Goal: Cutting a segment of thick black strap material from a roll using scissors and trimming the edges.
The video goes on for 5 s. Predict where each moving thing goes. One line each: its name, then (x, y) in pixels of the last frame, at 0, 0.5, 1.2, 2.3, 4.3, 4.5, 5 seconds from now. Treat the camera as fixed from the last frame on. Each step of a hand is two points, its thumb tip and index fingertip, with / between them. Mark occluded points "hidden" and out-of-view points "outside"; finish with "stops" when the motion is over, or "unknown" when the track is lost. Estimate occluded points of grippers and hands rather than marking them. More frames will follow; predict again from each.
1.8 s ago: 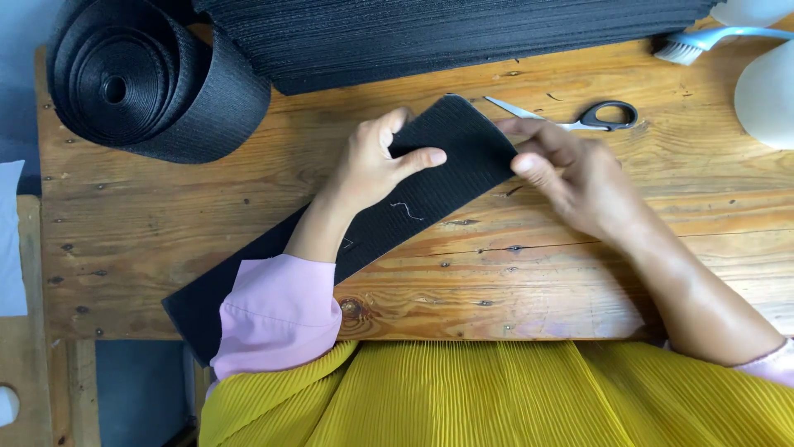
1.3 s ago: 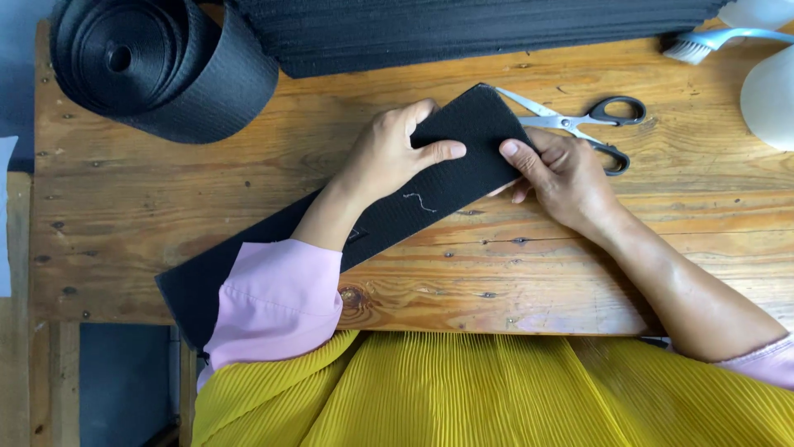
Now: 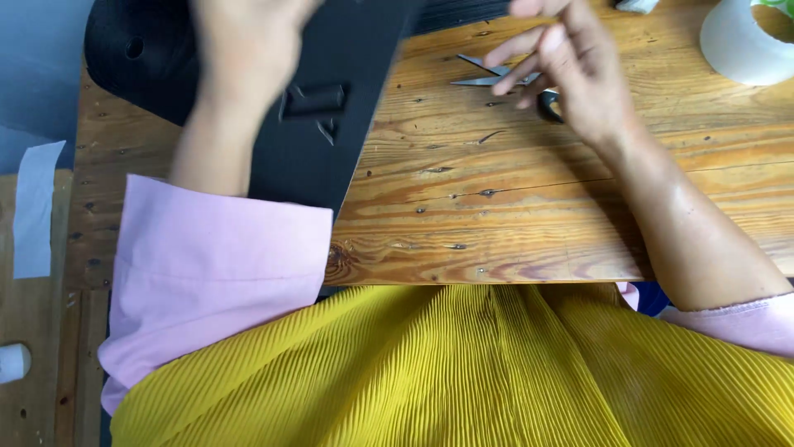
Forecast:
black strap pieces with embossed logo: (349, 108) (373, 19) (422, 105) (403, 140) (394, 135) (386, 118) (363, 101)
loose white thread: hidden hidden (370, 57) (389, 67) hidden hidden hidden
right hand: (548, 36)/(514, 18) (468, 100)/(471, 87) (533, 120)/(532, 82) (365, 65)/(377, 27) outside (550, 48)/(551, 43) (642, 131)/(636, 137)

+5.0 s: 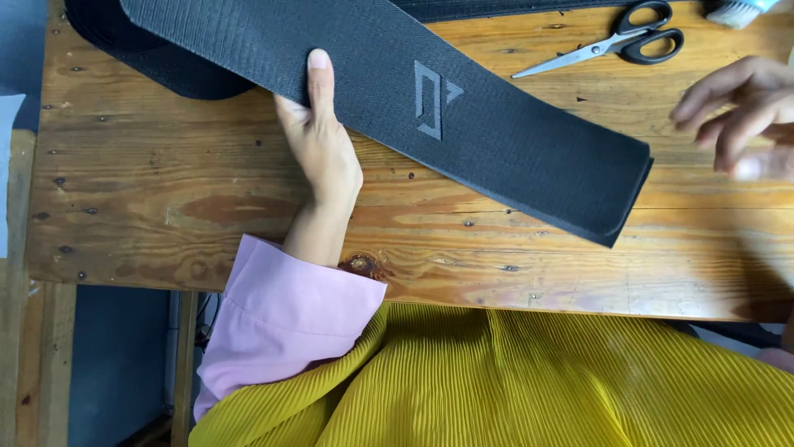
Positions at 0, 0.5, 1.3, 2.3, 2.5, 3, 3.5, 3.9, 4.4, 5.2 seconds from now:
black strap pieces with embossed logo: (432, 102) (417, 84) (413, 86) (412, 80) (409, 81) (409, 78) (405, 78) (407, 78) (420, 75) (438, 99)
loose white thread: hidden (609, 137) hidden (590, 170) (586, 167) (600, 174) (684, 390) (607, 343) hidden hidden
left hand: (317, 65)/(294, 40) (303, 62)/(288, 41) (302, 63)/(287, 45) (296, 60)/(277, 45) (294, 60)/(272, 44) (295, 58)/(274, 44) (293, 61)/(272, 47) (295, 60)/(277, 48) (295, 58)/(286, 53) (296, 115)/(273, 97)
right hand: (734, 170)/(719, 174) (624, 152)/(638, 134) unknown

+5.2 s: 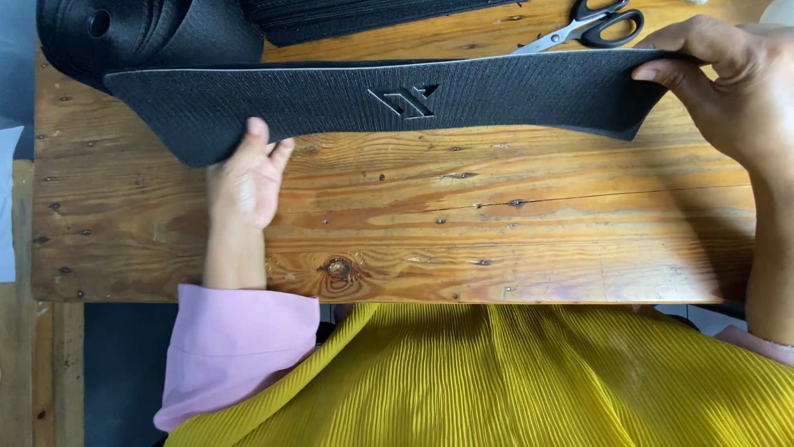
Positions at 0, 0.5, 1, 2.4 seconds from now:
black strap pieces with embossed logo: (397, 99) (404, 135) (404, 106) (458, 82)
left hand: (264, 125)/(240, 110) (243, 154)/(224, 149) (231, 151)/(216, 131) (260, 114)/(254, 105)
right hand: (636, 62)/(646, 54) (621, 84)/(627, 73) (642, 75)/(659, 56) unknown

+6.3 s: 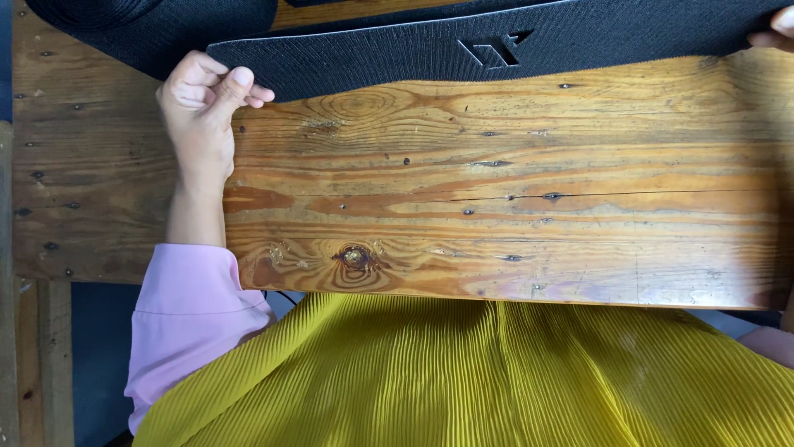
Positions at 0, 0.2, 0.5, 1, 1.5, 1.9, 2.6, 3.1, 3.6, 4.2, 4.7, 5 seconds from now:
black strap pieces with embossed logo: (494, 47) (494, 45) (491, 40) (464, 62) (455, 65) (454, 67) (425, 89) (427, 89) (427, 88) (426, 107) (444, 122) (422, 153)
left hand: (246, 66)/(233, 83) (246, 67)/(232, 83) (244, 67)/(228, 88) (223, 77)/(215, 76) (214, 82)/(195, 96) (213, 83)/(195, 96) (199, 92)/(186, 91) (206, 92)/(195, 99) (208, 94)/(197, 101) (220, 110)/(212, 106) (309, 230)/(308, 155) (574, 115)/(597, 41)

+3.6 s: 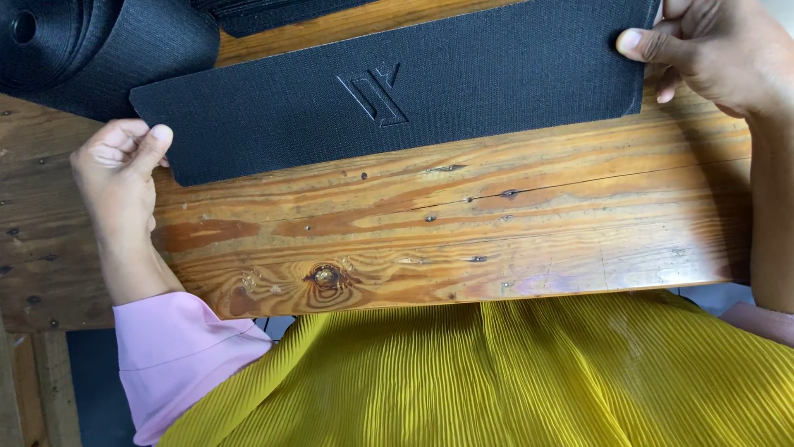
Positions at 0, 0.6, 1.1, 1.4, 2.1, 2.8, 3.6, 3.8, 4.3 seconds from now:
black strap pieces with embossed logo: (376, 94) (378, 114) (399, 125) (378, 160) (340, 182) (330, 174) stops
left hand: (165, 126)/(155, 135) (178, 141)/(171, 138) (231, 257)/(222, 184) (485, 111)/(496, 37) (481, 78)/(442, 90) (464, 62)/(412, 77) (465, 59)/(405, 71) (465, 58)/(421, 76) (466, 57)/(408, 71)
right hand: (622, 43)/(627, 51) (598, 65)/(616, 75) (628, 59)/(662, 73) (575, 88)/(608, 98) (499, 78)/(514, 78) (519, 87)/(541, 114) (542, 73)/(550, 107) (536, 94)/(544, 119) (545, 85)/(552, 118)

